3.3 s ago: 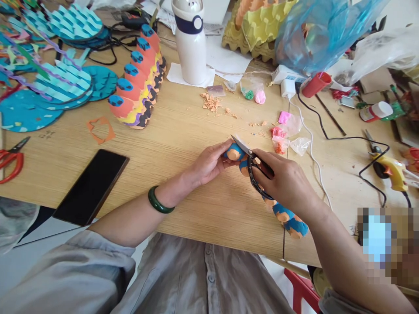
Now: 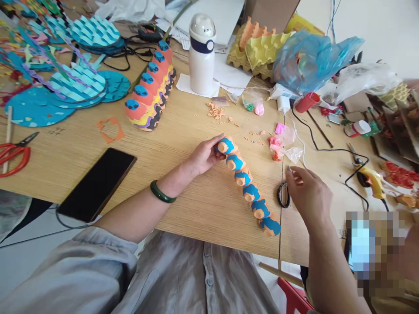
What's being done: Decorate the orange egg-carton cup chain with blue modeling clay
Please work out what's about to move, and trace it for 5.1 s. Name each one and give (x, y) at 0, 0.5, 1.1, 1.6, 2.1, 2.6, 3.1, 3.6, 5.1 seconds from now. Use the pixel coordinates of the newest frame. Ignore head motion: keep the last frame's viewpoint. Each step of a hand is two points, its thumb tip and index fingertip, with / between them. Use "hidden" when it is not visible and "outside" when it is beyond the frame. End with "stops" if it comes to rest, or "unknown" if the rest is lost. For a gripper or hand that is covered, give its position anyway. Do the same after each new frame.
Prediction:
orange egg-carton cup chain with blue clay: (248, 185) (232, 188) (227, 182) (227, 181) (227, 182) (227, 182) (227, 183) (237, 170) (240, 169)
black scissors: (284, 189) (284, 189) (284, 189) (284, 189) (284, 189) (284, 189) (284, 189) (284, 189) (297, 190)
blue clay lump: hidden hidden hidden (219, 139) (216, 142) (214, 144) (211, 145) hidden hidden
left hand: (227, 131)/(222, 142) (220, 124)/(215, 142) (216, 138)/(218, 134) (225, 128)/(225, 135) (234, 139)/(234, 143) (233, 140)/(232, 146) (220, 138)/(223, 143) (230, 137)/(222, 141) (240, 152)/(233, 159)
right hand: (284, 173)/(283, 171) (230, 158)/(229, 165) (237, 163)/(232, 159) (247, 163)/(239, 161) (244, 168)/(230, 165) (246, 169)/(232, 169) (235, 166)/(235, 165) (231, 167)/(244, 145) (287, 190)/(290, 178)

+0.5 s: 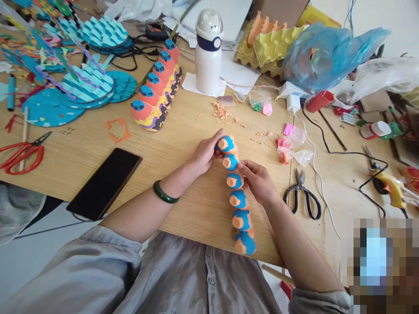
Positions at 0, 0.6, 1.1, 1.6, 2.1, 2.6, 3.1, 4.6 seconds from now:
orange egg-carton cup chain with blue clay: (237, 191) (231, 185) (232, 185) (232, 185) (231, 185) (231, 185) (242, 173) (246, 173)
blue clay lump: hidden hidden (224, 142) (221, 144) (219, 146) (216, 147) hidden hidden
left hand: (226, 125)/(220, 143) (221, 139)/(223, 136) (232, 130)/(231, 137) (241, 142)/(240, 146) (239, 143)/(238, 149) (225, 140)/(228, 145) (236, 139)/(227, 143) (246, 156)/(239, 162)
right hand: (236, 162)/(234, 168) (242, 166)/(237, 161) (253, 166)/(245, 164) (249, 171)/(235, 168) (251, 172)/(237, 172) (241, 169)/(240, 168) (237, 170)/(250, 147) (295, 196)/(298, 184)

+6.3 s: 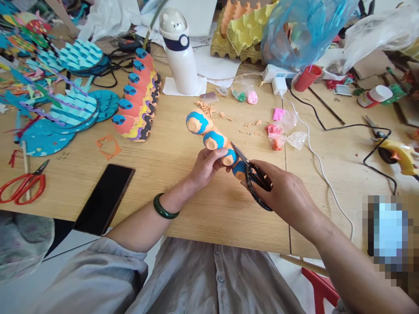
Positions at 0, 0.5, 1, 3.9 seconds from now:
orange egg-carton cup chain with blue clay: (234, 162) (228, 161) (224, 161) hidden
black scissors: (251, 174) (267, 158) (297, 180) (309, 193)
left hand: (228, 148)/(226, 156) (223, 142)/(216, 151) (218, 139)/(211, 146) unknown
right hand: (247, 180)/(246, 168) (259, 163)/(266, 155) (291, 180)/(295, 171) (236, 155)/(223, 141)

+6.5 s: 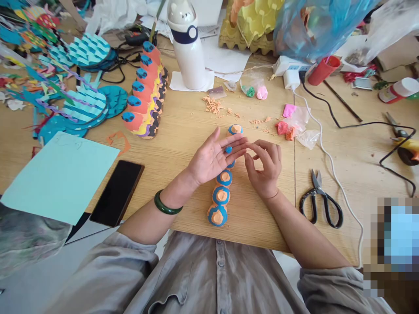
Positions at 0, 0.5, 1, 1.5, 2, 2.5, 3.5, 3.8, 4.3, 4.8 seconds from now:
orange egg-carton cup chain with blue clay: (225, 173) (225, 173) (225, 173) (225, 173) (225, 173) (225, 173) (230, 176) (233, 179) (234, 178) (234, 174)
blue clay lump: (228, 149) (242, 153) (241, 154) (239, 152) (222, 148) (208, 146) (219, 152) (221, 154) (219, 152) (216, 150)
small pinch of blue clay: hidden hidden hidden hidden (246, 153) (250, 147) (253, 144) (255, 147) (247, 155) (243, 155)
left hand: (221, 119)/(247, 138) (245, 154)/(244, 148) (246, 154)/(244, 148) (245, 154)/(244, 150) (240, 148)/(240, 148) (227, 139)/(222, 145) (243, 150)/(230, 156) (246, 154)/(231, 157) (241, 142)/(226, 154) (241, 144)/(227, 152)
right hand: (246, 153)/(243, 145) (244, 157)/(242, 150) (245, 155)/(243, 159) (243, 155)/(241, 157) (246, 153)/(243, 157) (252, 145)/(246, 150) (255, 154)/(249, 146) (259, 155)/(251, 147) (251, 157)/(243, 158) (244, 158)/(241, 158)

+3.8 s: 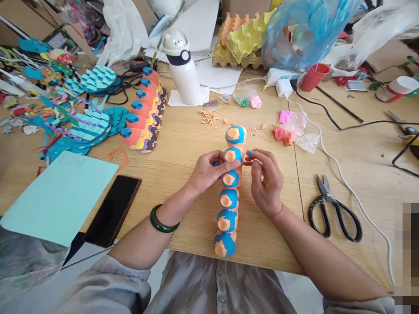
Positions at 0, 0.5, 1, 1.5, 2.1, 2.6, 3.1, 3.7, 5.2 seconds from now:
orange egg-carton cup chain with blue clay: (230, 189) (230, 188) (229, 183) (229, 184) (228, 180) (232, 181) stops
blue clay lump: (216, 163) (213, 161) (210, 160) (210, 163) (207, 160) hidden hidden hidden hidden
small pinch of blue clay: (249, 154) (242, 163) (237, 162) hidden hidden hidden hidden hidden hidden
left hand: (241, 161)/(227, 166) (234, 149)/(221, 163) (234, 151)/(222, 161) (239, 158)/(220, 165) (233, 152)/(217, 162) (239, 160)/(232, 170) (235, 164)/(233, 167) (235, 166)/(235, 167) (235, 168)/(233, 167)
right hand: (255, 162)/(246, 154) (246, 164)/(238, 166) (239, 166)/(236, 166) (240, 170)/(231, 168) (246, 160)/(235, 165) (236, 165)/(229, 174) (235, 166)/(227, 173) (235, 165)/(232, 176) (237, 165)/(233, 173)

